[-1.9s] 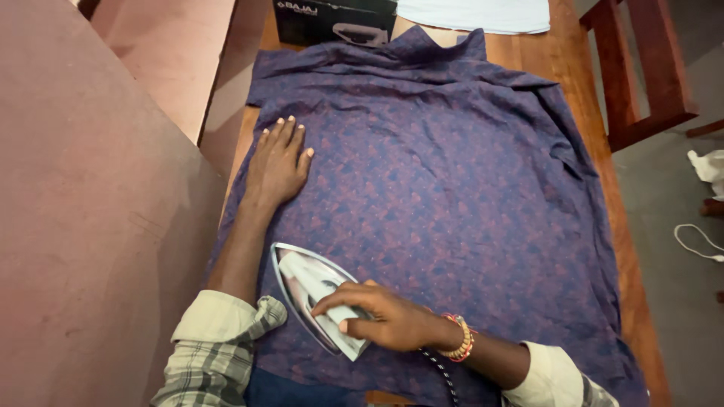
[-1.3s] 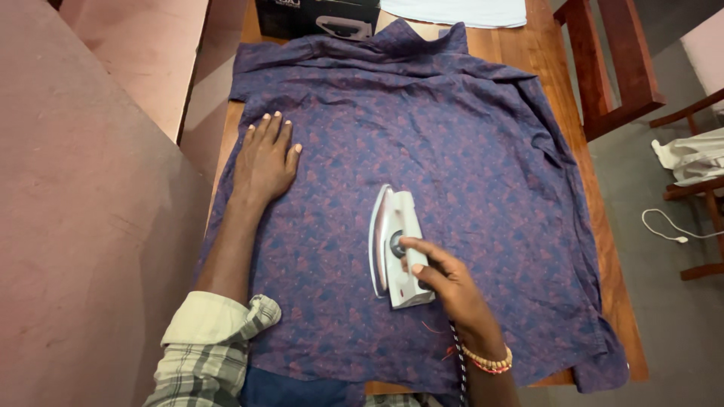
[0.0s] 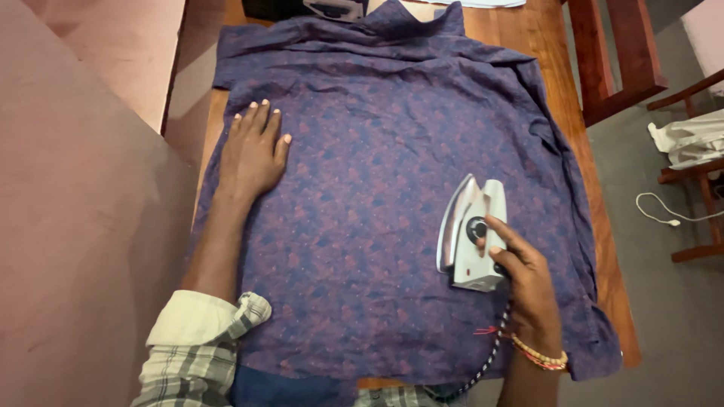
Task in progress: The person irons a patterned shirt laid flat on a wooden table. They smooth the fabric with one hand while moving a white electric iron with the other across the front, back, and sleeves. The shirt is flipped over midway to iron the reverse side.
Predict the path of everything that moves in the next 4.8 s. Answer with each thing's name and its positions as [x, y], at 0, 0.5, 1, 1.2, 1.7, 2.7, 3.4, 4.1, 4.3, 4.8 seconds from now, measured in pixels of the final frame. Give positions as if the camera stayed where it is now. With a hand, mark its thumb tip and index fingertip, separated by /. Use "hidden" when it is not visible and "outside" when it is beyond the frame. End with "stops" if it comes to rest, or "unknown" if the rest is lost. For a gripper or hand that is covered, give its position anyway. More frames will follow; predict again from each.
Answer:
white electric iron: [474, 234] [530, 242] [462, 260] [367, 309] [336, 311] [428, 292] [548, 305] [559, 300] [558, 294] [437, 309]
left hand: [287, 137]/[275, 110] [288, 137]/[276, 110] [286, 136]/[278, 112] [289, 137]/[282, 126] [301, 144]/[286, 122] [301, 145]/[285, 123] [303, 146]/[288, 125] [299, 141]/[286, 120] [299, 139]/[285, 117] [294, 145]/[280, 124]
right hand: [491, 253]/[487, 222] [552, 258]/[548, 228] [482, 283]/[490, 237] [387, 333]/[379, 283] [347, 340]/[340, 285] [444, 316]/[454, 274] [572, 326]/[584, 289] [585, 318]/[596, 285] [583, 310]/[594, 275] [465, 338]/[465, 286]

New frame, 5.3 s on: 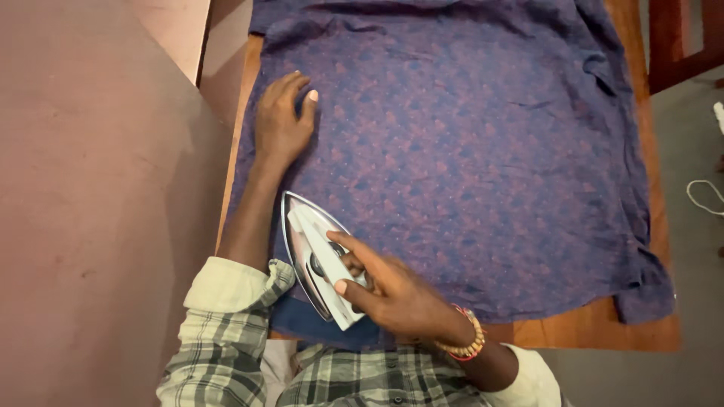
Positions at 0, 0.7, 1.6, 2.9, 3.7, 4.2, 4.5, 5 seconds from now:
white electric iron: [325, 261] [319, 253] [361, 240] [425, 280] [458, 301] [518, 308] [571, 306] [484, 270]
left hand: [312, 95]/[305, 79] [315, 100]/[306, 82] [317, 105]/[306, 87] [317, 110]/[304, 85] [316, 112]/[303, 87] [317, 112]/[308, 90] [319, 113]/[309, 95] [314, 113]/[306, 86]
right hand: [340, 286]/[333, 233] [319, 252]/[309, 226] [371, 240]/[365, 213] [440, 285]/[428, 259] [477, 310]/[466, 282] [544, 315]/[529, 289] [608, 305]/[590, 290] [516, 277]/[493, 247]

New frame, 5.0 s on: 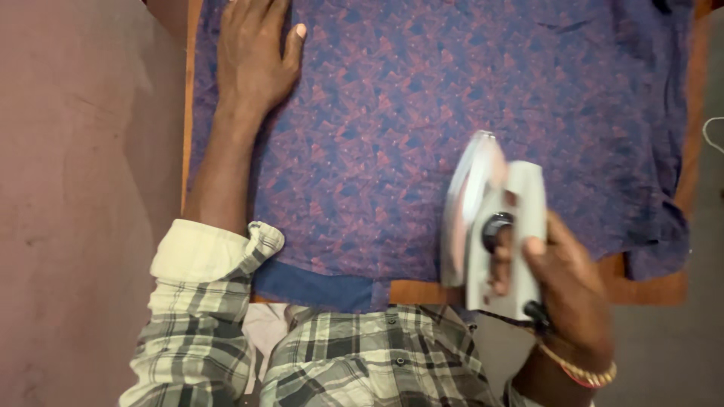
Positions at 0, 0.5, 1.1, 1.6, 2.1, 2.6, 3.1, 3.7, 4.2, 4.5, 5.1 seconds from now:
white electric iron: [494, 230] [350, 212] [349, 243] [377, 257] [407, 268] [438, 275] [470, 275] [404, 229] [380, 192] [403, 182] [434, 158]
right hand: [532, 239]/[507, 202] [361, 217]/[347, 182] [365, 273]/[345, 228] [397, 298]/[361, 250] [441, 301]/[397, 262] [470, 306]/[424, 273] [501, 311]/[465, 282] [438, 276]/[401, 223] [402, 204]/[396, 154] [423, 187]/[426, 134] [451, 155]/[469, 101]

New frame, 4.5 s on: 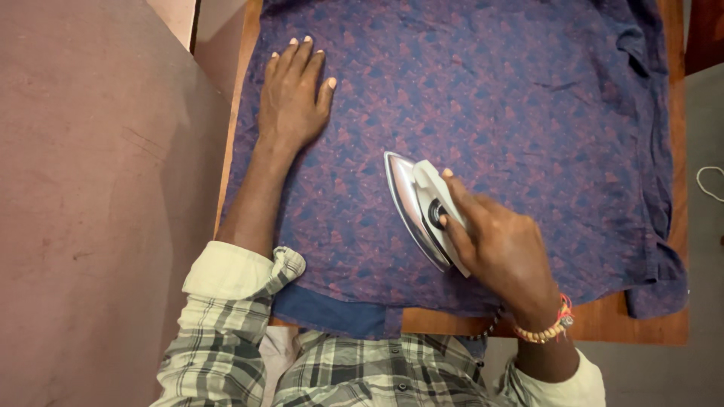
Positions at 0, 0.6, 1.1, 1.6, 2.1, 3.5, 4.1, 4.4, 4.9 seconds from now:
white electric iron: [429, 213] [456, 192] [477, 183] [517, 193] [575, 199] outside [338, 161] [316, 146] [332, 95]
left hand: [332, 81]/[317, 50] [332, 79]/[317, 49] [332, 79]/[318, 49] [332, 80]/[318, 50] [331, 79]/[319, 48] [278, 24]/[294, 17] [225, 16]/[272, 4] [225, 16]/[272, 4] [258, 24]/[283, 9]
right hand: [447, 218]/[450, 171] [472, 190]/[488, 143] [482, 178]/[505, 130] [524, 190]/[549, 151] [587, 192]/[620, 159] outside [358, 152]/[349, 124] [325, 138]/[313, 107] [338, 83]/[341, 61]

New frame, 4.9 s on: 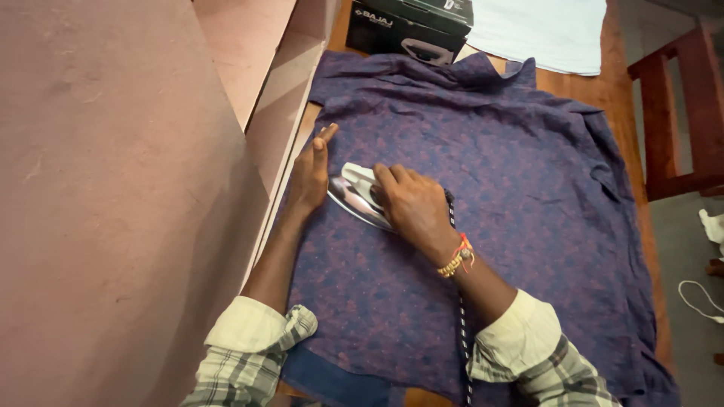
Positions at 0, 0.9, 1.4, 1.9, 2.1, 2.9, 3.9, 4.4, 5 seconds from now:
white electric iron: [369, 197] [397, 150] [460, 147] [479, 149] [477, 144] [533, 152] [565, 165] [489, 147] [443, 150]
left hand: [318, 139]/[334, 126] [360, 168]/[343, 140] [360, 168]/[343, 138] [356, 163]/[342, 134] [362, 130]/[358, 110] [356, 78]/[356, 66] [378, 90]/[375, 62] [365, 104]/[354, 93] [361, 104]/[344, 76]
right hand: [375, 188]/[379, 172] [410, 135]/[418, 130] [473, 131]/[485, 131] [492, 131]/[504, 130] [490, 127]/[501, 126] [546, 131]/[556, 120] [578, 146]/[592, 139] [497, 128]/[507, 106] [450, 141]/[453, 113]

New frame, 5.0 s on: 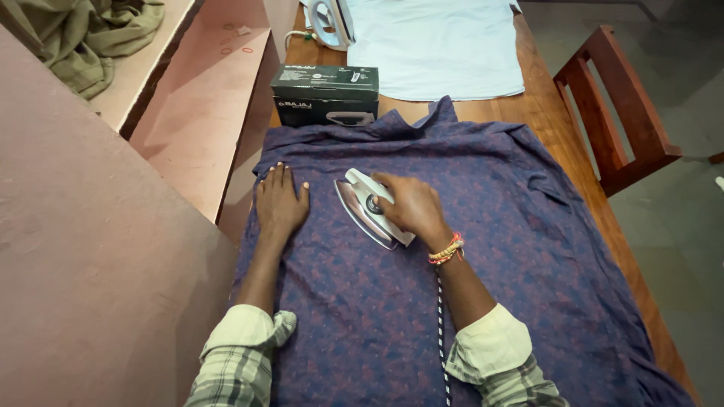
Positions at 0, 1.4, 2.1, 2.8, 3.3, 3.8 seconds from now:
white electric iron: [374, 208] [341, 198] [406, 190] [445, 190] [497, 188] [495, 181]
left hand: [304, 185]/[285, 166] [303, 200]/[292, 178] unknown
right hand: [377, 200]/[375, 175] [349, 198]/[346, 172] [415, 194]/[413, 162] [459, 196]/[457, 162] [507, 192]/[520, 166] [503, 180]/[502, 167]

